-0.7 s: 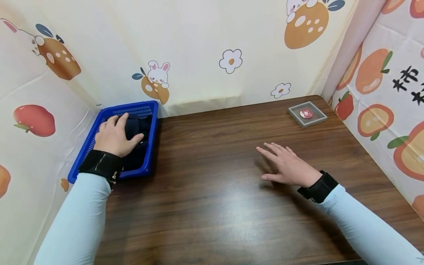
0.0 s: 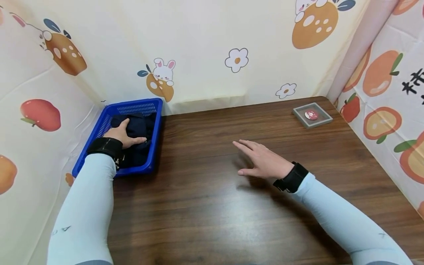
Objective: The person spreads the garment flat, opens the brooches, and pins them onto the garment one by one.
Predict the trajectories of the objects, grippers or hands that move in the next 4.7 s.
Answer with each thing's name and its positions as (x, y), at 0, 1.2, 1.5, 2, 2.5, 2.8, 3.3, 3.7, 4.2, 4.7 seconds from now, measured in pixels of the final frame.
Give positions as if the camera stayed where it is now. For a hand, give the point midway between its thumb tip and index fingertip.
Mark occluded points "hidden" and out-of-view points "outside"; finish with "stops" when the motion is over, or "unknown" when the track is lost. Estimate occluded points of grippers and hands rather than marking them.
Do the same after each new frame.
navy button-up shirt: (136, 147) (136, 143) (133, 139) (130, 121) (170, 112) (191, 118) (209, 131) (218, 145) (220, 154) (221, 157)
left hand: (134, 128) (125, 129) (116, 125) (106, 113) (131, 102) (149, 107) (176, 123) (199, 137) (203, 142) (204, 146)
right hand: (236, 158) (225, 156) (224, 157) (222, 158) (222, 155) (224, 147) (225, 145) (224, 147) (227, 157) (234, 162)

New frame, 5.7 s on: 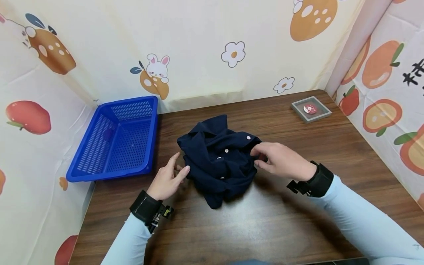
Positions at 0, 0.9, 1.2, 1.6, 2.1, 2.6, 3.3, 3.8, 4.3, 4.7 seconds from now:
navy button-up shirt: (217, 160) (216, 158) (217, 154) (227, 145) (234, 146) (231, 154) (231, 160) stops
left hand: (184, 161) (196, 179) (197, 175) (188, 161) (179, 188) (187, 183) (198, 160) (201, 159) (202, 157) (203, 165)
right hand: (253, 160) (232, 156) (239, 144) (249, 133) (263, 123) (265, 135) (254, 157) (261, 151) (242, 111) (240, 121)

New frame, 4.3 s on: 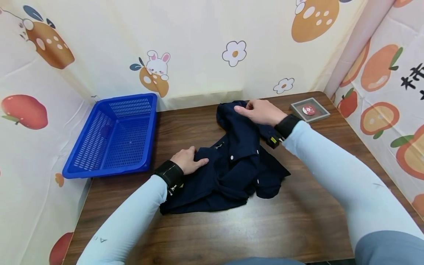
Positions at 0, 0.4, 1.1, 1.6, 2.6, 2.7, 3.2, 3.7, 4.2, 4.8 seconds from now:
left hand: (201, 156) (202, 164) (193, 142) (188, 126) (199, 119) (205, 121) (212, 136) (205, 142) (200, 140) (198, 142)
right hand: (243, 110) (240, 121) (270, 112) (280, 158) (266, 148) (254, 139) (235, 145) (250, 140) (265, 143) (284, 154)

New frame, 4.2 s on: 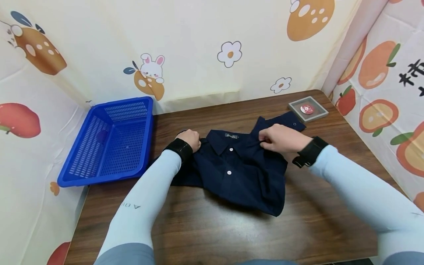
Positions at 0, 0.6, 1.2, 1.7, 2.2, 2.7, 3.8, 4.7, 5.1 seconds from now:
navy button-up shirt: (231, 167) (231, 171) (229, 172) (230, 173) (229, 175) (230, 177) (235, 155) (229, 136) (227, 133)
left hand: (197, 143) (195, 145) (188, 146) (183, 142) (180, 148) (176, 146) (168, 118) (160, 98) (164, 98)
right hand: (263, 145) (282, 156) (285, 175) (268, 145) (276, 156) (285, 159) (312, 109) (294, 89) (283, 86)

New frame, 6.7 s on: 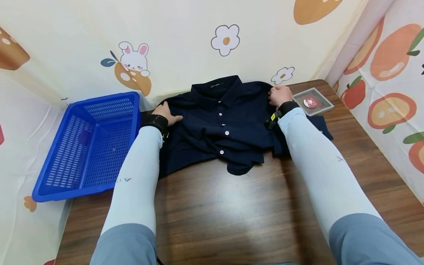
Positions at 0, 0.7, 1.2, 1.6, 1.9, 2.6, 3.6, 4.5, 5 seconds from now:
left hand: (172, 107) (177, 119) (176, 116) (175, 116) (177, 118) (176, 118) (187, 146) (202, 162) (199, 158)
right hand: (273, 88) (267, 88) (267, 94) (265, 96) (258, 98) (255, 107) (260, 126) (244, 167) (241, 167)

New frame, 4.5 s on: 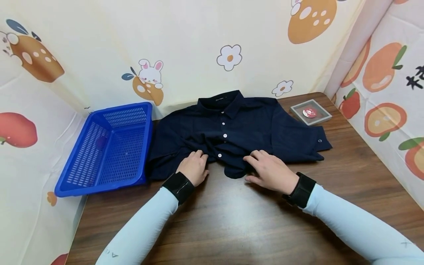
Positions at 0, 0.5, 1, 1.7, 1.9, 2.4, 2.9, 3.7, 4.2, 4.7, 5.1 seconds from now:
navy button-up shirt: (226, 135) (226, 136) (226, 136) (226, 134) (226, 133) (227, 132) (228, 139) (228, 149) stops
left hand: (207, 164) (205, 160) (205, 160) (203, 156) (200, 152) (185, 147) (173, 151) (163, 191) (150, 194) (171, 195) (175, 194)
right hand: (246, 169) (243, 169) (240, 169) (242, 160) (243, 157) (249, 152) (250, 161) (245, 202) (246, 208) (248, 204) (234, 182)

